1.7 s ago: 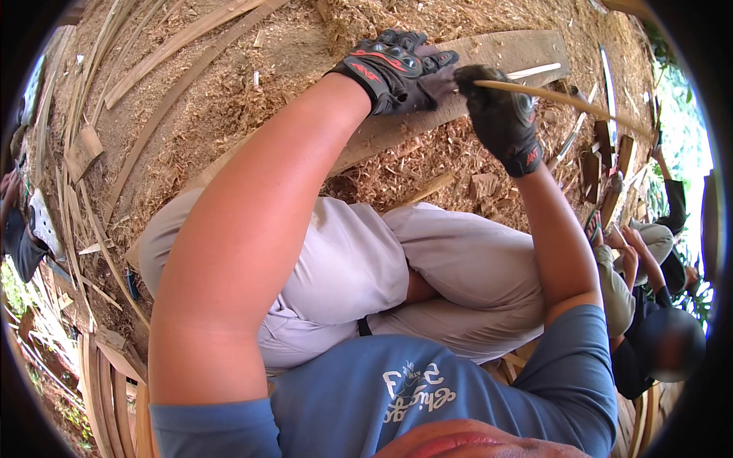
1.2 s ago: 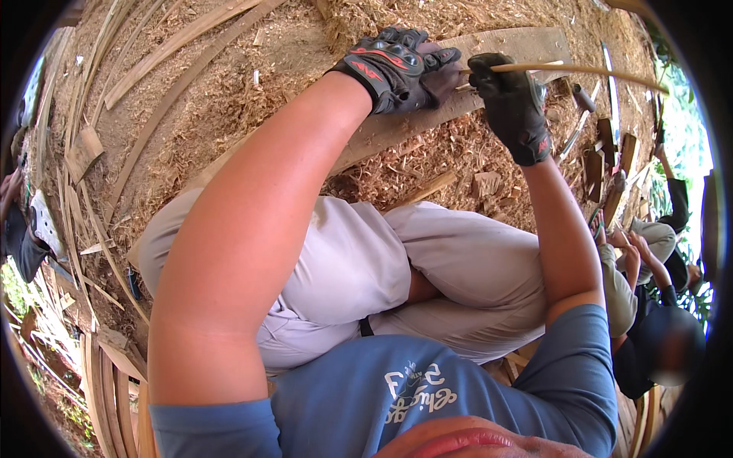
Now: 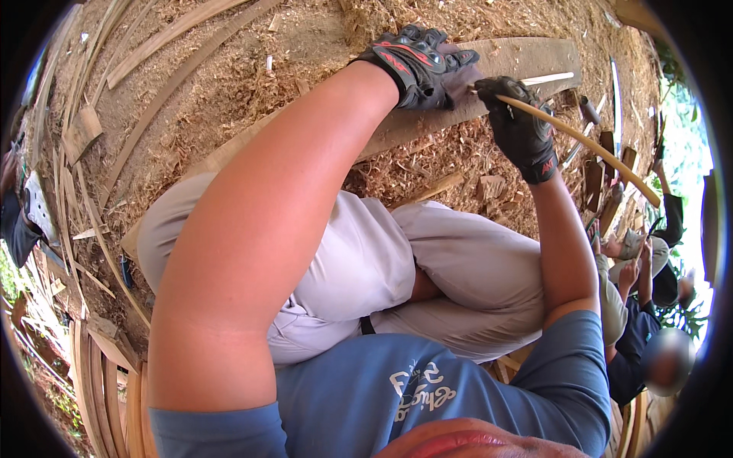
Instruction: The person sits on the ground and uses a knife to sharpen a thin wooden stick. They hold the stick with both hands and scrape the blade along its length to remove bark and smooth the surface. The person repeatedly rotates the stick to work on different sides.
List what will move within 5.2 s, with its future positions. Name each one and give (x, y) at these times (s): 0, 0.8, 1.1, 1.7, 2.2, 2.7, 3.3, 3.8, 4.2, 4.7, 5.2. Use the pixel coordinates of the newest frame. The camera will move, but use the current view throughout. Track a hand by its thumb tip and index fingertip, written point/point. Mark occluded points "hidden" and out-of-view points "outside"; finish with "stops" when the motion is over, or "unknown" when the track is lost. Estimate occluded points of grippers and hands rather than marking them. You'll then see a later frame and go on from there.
thin tan wooden stick: (573, 133) (578, 107) (567, 97) (577, 74) (563, 60) (561, 65) (573, 75) (578, 75) (573, 108) (572, 103) (571, 92)
left hand: (472, 87)/(461, 50) (457, 91)/(462, 52) (454, 92)/(462, 52) (456, 93)/(467, 55) (461, 99)/(464, 58) (462, 93)/(465, 60) (457, 94)/(468, 55) (444, 89)/(461, 54) (459, 99)/(468, 61) (461, 90)/(461, 56) (456, 86)/(465, 55)
right hand: (480, 97)/(476, 92) (484, 91)/(477, 87) (471, 90)/(466, 85) (485, 76)/(480, 72) (475, 76)/(474, 75) (476, 79)/(475, 75) (479, 80)/(476, 79) (496, 72)/(488, 70) (481, 87)/(477, 84) (479, 88)/(476, 82) (477, 85)/(472, 79)

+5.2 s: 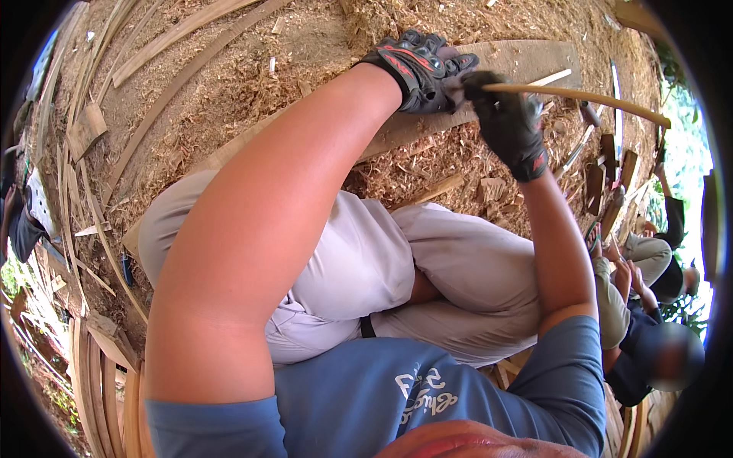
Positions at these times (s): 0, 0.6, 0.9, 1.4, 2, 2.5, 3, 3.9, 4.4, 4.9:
thin tan wooden stick: (570, 94) (581, 96) (572, 121) (567, 144) (559, 140) (557, 125) (567, 82) (531, 68) (552, 81) (555, 99)
purplish-brown sandpaper piece: (454, 85) (460, 89) (457, 85) (460, 85) (458, 85) (452, 79) (446, 73) (430, 71) (439, 93) (440, 102)
left hand: (457, 89)/(467, 58) (457, 94)/(469, 57) (463, 88)/(466, 57) (470, 89)/(464, 56) (458, 93)/(466, 57) (455, 95)/(467, 54) (425, 76)/(410, 48) (424, 56)/(411, 39) (431, 85)/(452, 39) (441, 117)/(444, 53)
right hand: (477, 87)/(472, 81) (484, 84)/(479, 81) (477, 102)/(471, 98) (474, 111)/(469, 106) (478, 104)/(472, 100) (477, 89)/(469, 83) (488, 74)/(486, 71) (457, 95)/(454, 89) (462, 86)/(452, 80) (463, 93)/(457, 90)

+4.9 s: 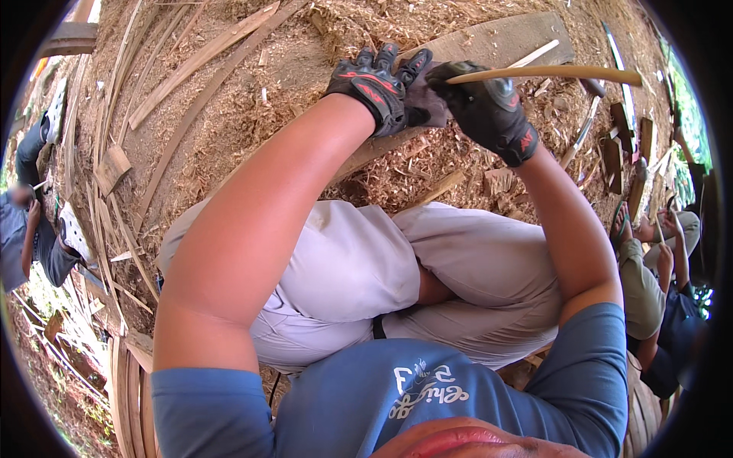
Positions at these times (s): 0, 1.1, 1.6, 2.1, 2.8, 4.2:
thin tan wooden stick: (536, 71) (539, 56) (545, 44) (529, 45) (522, 100) (531, 47)
purplish-brown sandpaper piece: (425, 100) (434, 96) (439, 92) (437, 95) (432, 77) (422, 70)
left hand: (428, 115)/(420, 50) (428, 116)/(422, 55) (441, 113)/(401, 73) (439, 112)/(427, 53) (440, 113)/(423, 50) (409, 81)/(401, 32)
right hand: (441, 87)/(435, 84) (441, 71)/(438, 69) (444, 64)/(444, 59) (442, 72)/(436, 71) (438, 92)/(431, 90) (440, 78)/(441, 80)

